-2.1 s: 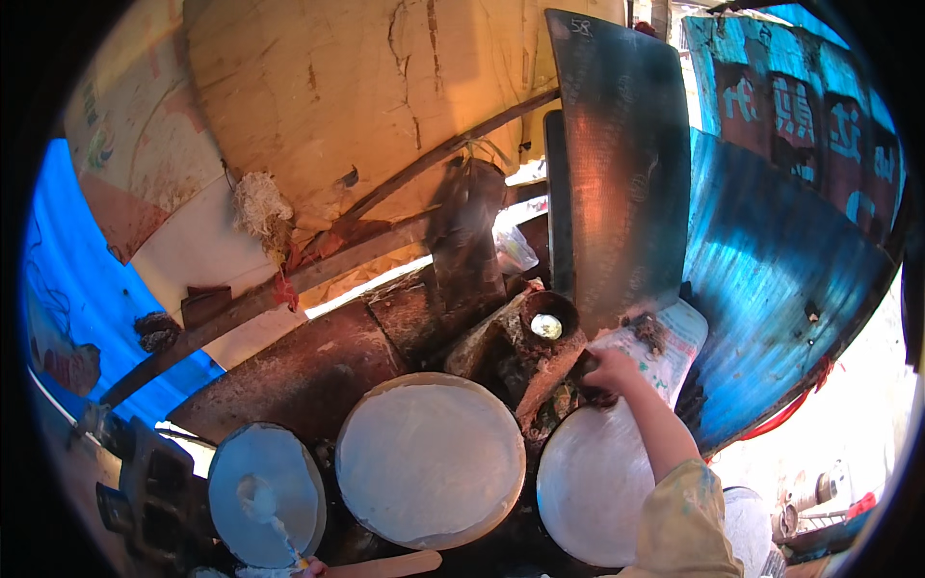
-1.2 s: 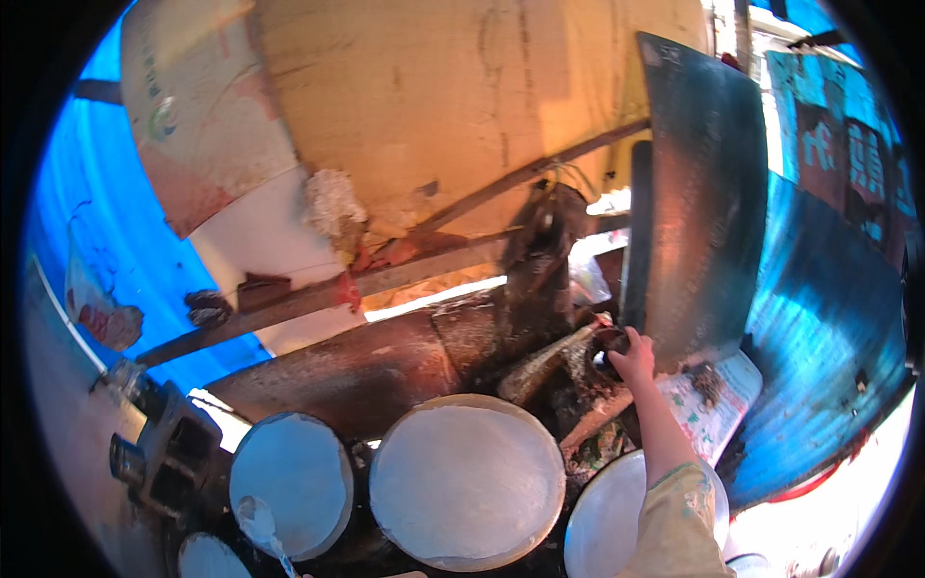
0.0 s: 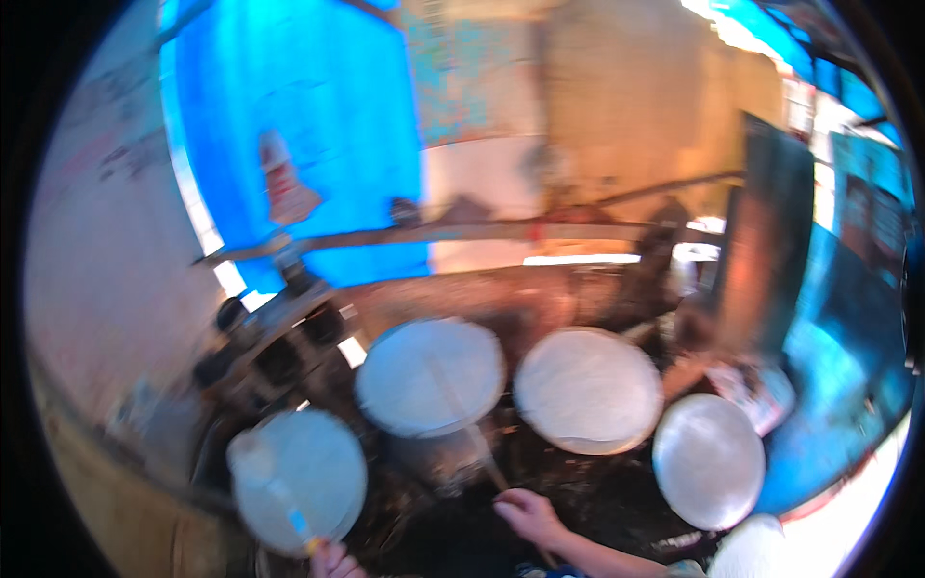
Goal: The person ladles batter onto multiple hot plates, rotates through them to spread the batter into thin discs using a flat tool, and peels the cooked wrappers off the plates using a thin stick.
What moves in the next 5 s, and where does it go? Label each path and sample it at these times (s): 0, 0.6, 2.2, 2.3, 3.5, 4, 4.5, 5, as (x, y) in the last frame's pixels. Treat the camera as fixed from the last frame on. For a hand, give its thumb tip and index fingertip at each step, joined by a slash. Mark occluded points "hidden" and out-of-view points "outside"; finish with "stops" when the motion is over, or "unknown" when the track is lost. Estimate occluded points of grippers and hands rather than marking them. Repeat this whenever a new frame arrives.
metal ladle with yellow handle: (285, 506) (333, 423) outside outside hidden outside outside outside
flat wooden spreading stick: (484, 455) (489, 432) outside outside outside outside outside outside
left hand: (311, 546)/(324, 554) (353, 501)/(360, 521) outside outside unknown
right hand: (498, 507)/(496, 499) (506, 482)/(500, 475) outside outside outside outside outside (411, 528)/(415, 522)

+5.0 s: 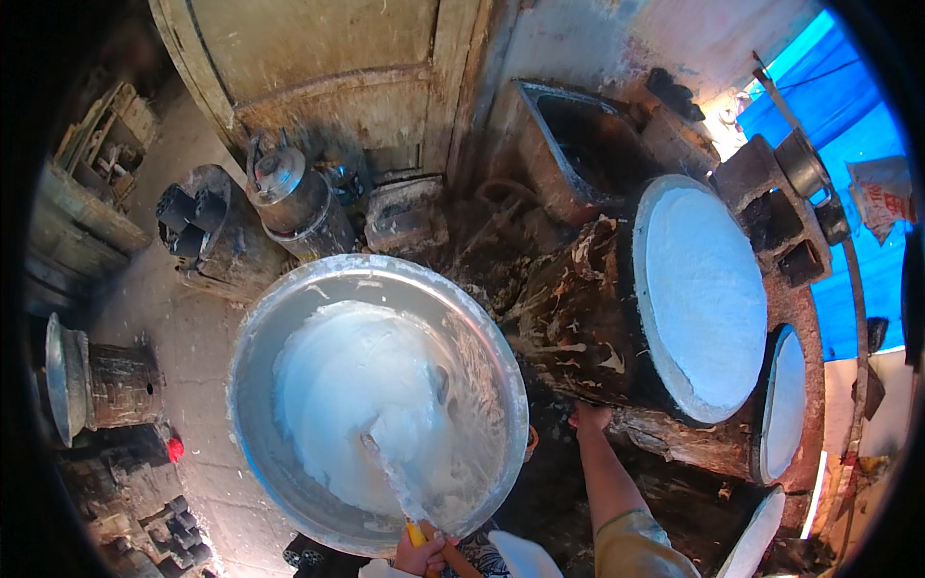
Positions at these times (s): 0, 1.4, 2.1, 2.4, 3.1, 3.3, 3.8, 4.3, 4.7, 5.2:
metal ladle with yellow handle: (400, 487) (386, 441) (377, 470) (383, 500) (361, 565) (240, 559) (586, 559) hidden outside outside
flat wooden spreading stick: (431, 530) (491, 512) (489, 502) (468, 530) (479, 564) outside outside outside outside outside
left hand: (437, 541)/(428, 528) (375, 490)/(369, 481) (326, 512)/(329, 493) (378, 541)/(371, 542) outside outside outside unknown
right hand: (575, 399)/(582, 401) (492, 565)/(500, 541) (485, 536)/(483, 517) (457, 555)/(460, 540) outside outside outside outside outside outside

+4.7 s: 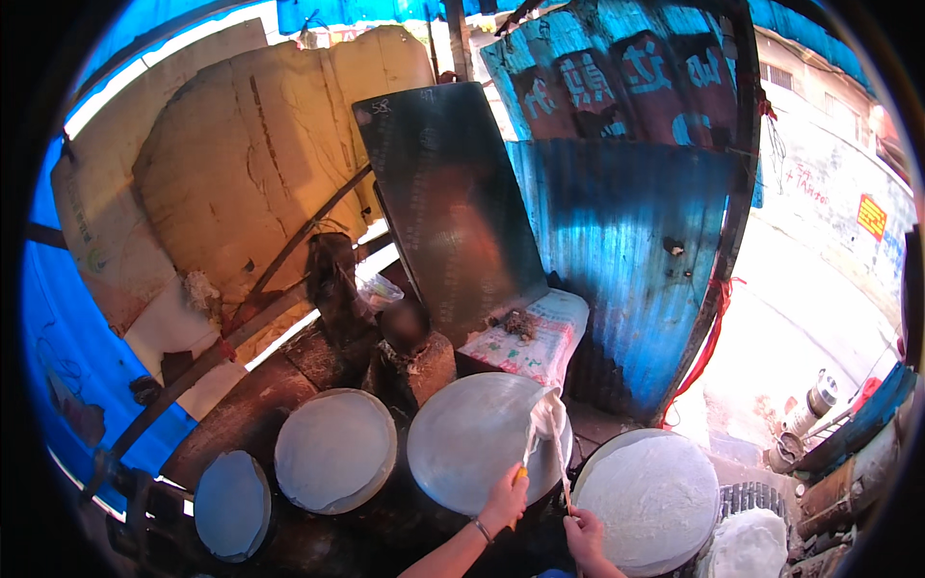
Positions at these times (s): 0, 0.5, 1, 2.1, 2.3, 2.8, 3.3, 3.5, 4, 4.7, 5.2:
metal ladle with yellow handle: (529, 449) (481, 411) (439, 426) (323, 493) (314, 496) (349, 472) (346, 488) (349, 487) (348, 491) (338, 533) outside
flat wooden spreading stick: (564, 477) (528, 477) (522, 462) (506, 442) (533, 428) (509, 437) (507, 455) (522, 416) (495, 421) (506, 481) (505, 524)
left hand: (527, 478)/(523, 465) (479, 448)/(476, 434) (439, 462)/(438, 449) (361, 553)/(359, 539) (367, 558)/(355, 539) (390, 544)/(377, 524) (390, 550)/(378, 528) (390, 551)/(379, 528) (392, 547)/(381, 527) outside/(373, 571) outside
right hand: (566, 519)/(567, 511) (530, 495)/(531, 486) (516, 478)/(516, 472) (535, 462)/(534, 460) (556, 439)/(553, 437) (548, 448)/(544, 446) (556, 456)/(551, 455) (553, 428)/(549, 426) (531, 434)/(527, 432) (543, 495)/(535, 489) (505, 546)/(509, 551)

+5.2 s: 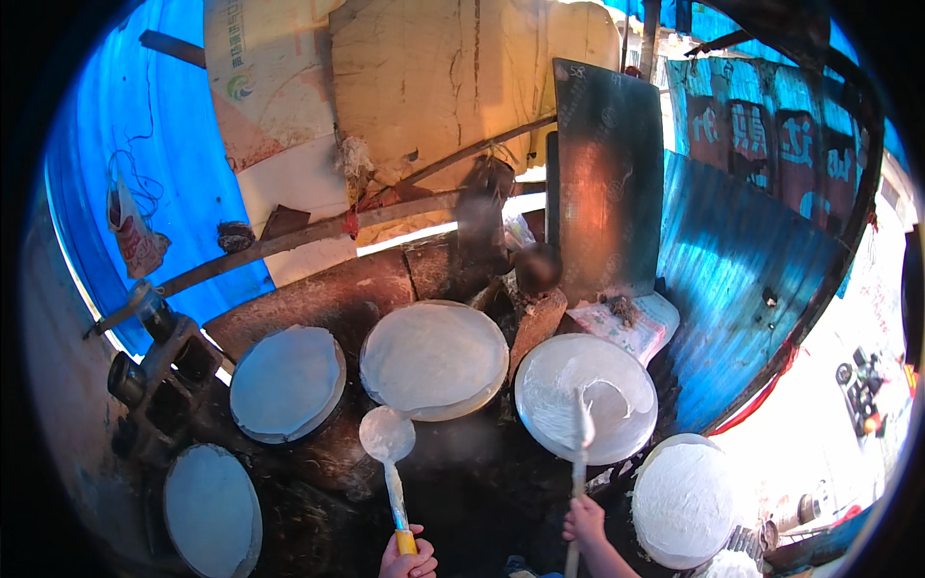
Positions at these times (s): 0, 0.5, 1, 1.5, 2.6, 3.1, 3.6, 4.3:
metal ladle with yellow handle: (395, 487) (413, 479) (462, 465) (502, 469) (582, 412) (561, 441) (556, 409) (451, 440)
flat wooden spreading stick: (580, 477) (619, 477) (646, 442) (598, 440) (605, 455) (602, 481) (619, 408) (599, 471)
left hand: (427, 553)/(418, 528) (435, 547)/(431, 520) (473, 534)/(471, 507) (497, 536)/(503, 513) (554, 468)/(563, 456) (583, 480)/(575, 482) (564, 445)/(570, 441) (440, 483)/(453, 475)
right hand: (571, 499)/(573, 505) (611, 496)/(610, 505) (636, 459)/(632, 457) (601, 450)/(599, 443) (622, 484)/(617, 486) (598, 474)/(593, 476) (611, 457)/(606, 451) (601, 501)/(600, 497)

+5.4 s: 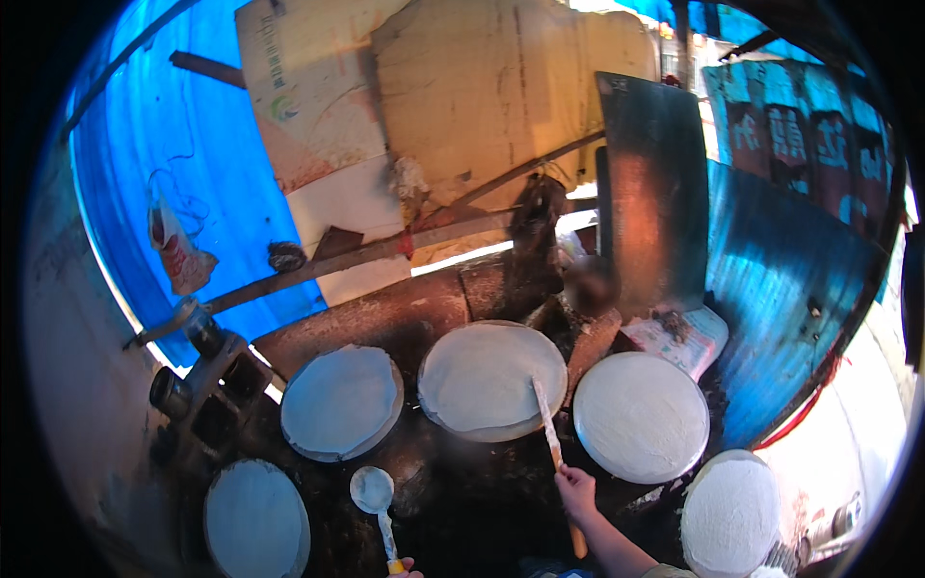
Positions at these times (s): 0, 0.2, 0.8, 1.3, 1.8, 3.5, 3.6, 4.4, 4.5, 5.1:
metal ladle with yellow handle: (386, 532) (372, 527) (356, 501) (359, 501) (469, 486) outside outside outside outside hidden
flat wooden spreading stick: (558, 460) (529, 462) (560, 368) (589, 348) (748, 467) (562, 561) (544, 569) outside outside outside
thin round white wrapper: (491, 379) (491, 379) (489, 380) (498, 377) (664, 517) (718, 492) stops
left hand: (398, 575)/(408, 561) (389, 567)/(397, 554) (378, 542)/(384, 528) (374, 545)/(379, 536) (453, 534)/(449, 536) outside outside outside outside unknown
right hand: (560, 475)/(562, 470) (544, 473)/(544, 469) (545, 386)/(549, 393) (543, 394)/(546, 409) (711, 511)/(711, 518) outside outside outside outside outside

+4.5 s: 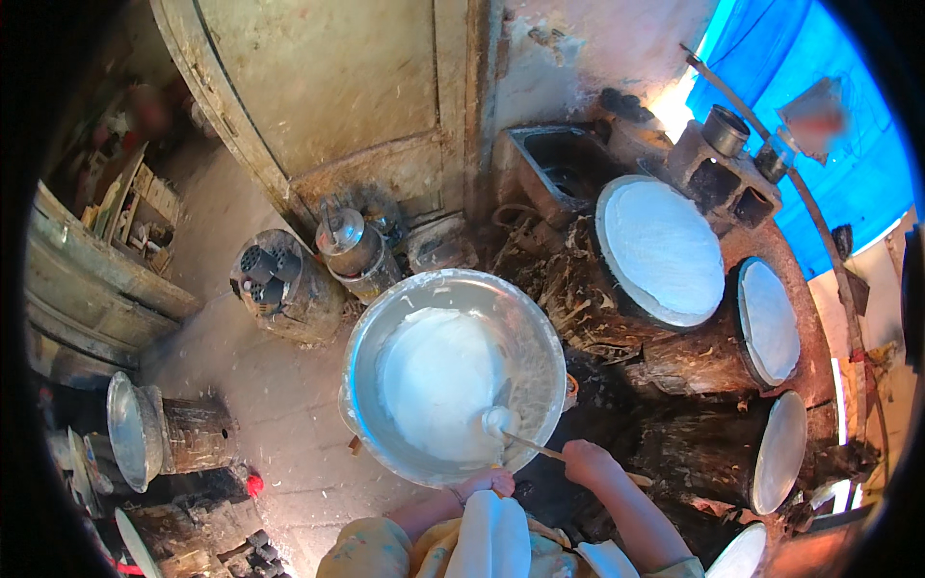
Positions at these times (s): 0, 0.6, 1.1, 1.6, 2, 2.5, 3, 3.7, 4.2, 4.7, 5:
metal ladle with yellow handle: (497, 442) (462, 436) (419, 414) (442, 400) (683, 379) (805, 473) (784, 473) (793, 428) (784, 430) (804, 374) (810, 380)
flat wooden spreading stick: (556, 455) (564, 446) (548, 401) (569, 414) (689, 418) (766, 502) (739, 511) (751, 489) (769, 478) (773, 501) (779, 473)
left hand: (512, 477)/(506, 481) (477, 516)/(479, 501) (415, 437)/(425, 428) (437, 435)/(446, 428) (639, 444)/(647, 431) (788, 489)/(787, 485) (771, 472)/(777, 469) (778, 444)/(782, 435) (767, 452)/(771, 440) (791, 404)/(787, 400) (793, 414)/(791, 406)
right hand: (570, 460)/(569, 460) (608, 495)/(605, 482) (583, 462)/(583, 445) (579, 451)/(581, 433) (667, 472)/(684, 460) (739, 521)/(743, 520) (730, 512)/(729, 512) (753, 491)/(750, 491) (772, 478)/(770, 476) (766, 506)/(764, 506) (768, 496)/(766, 495)

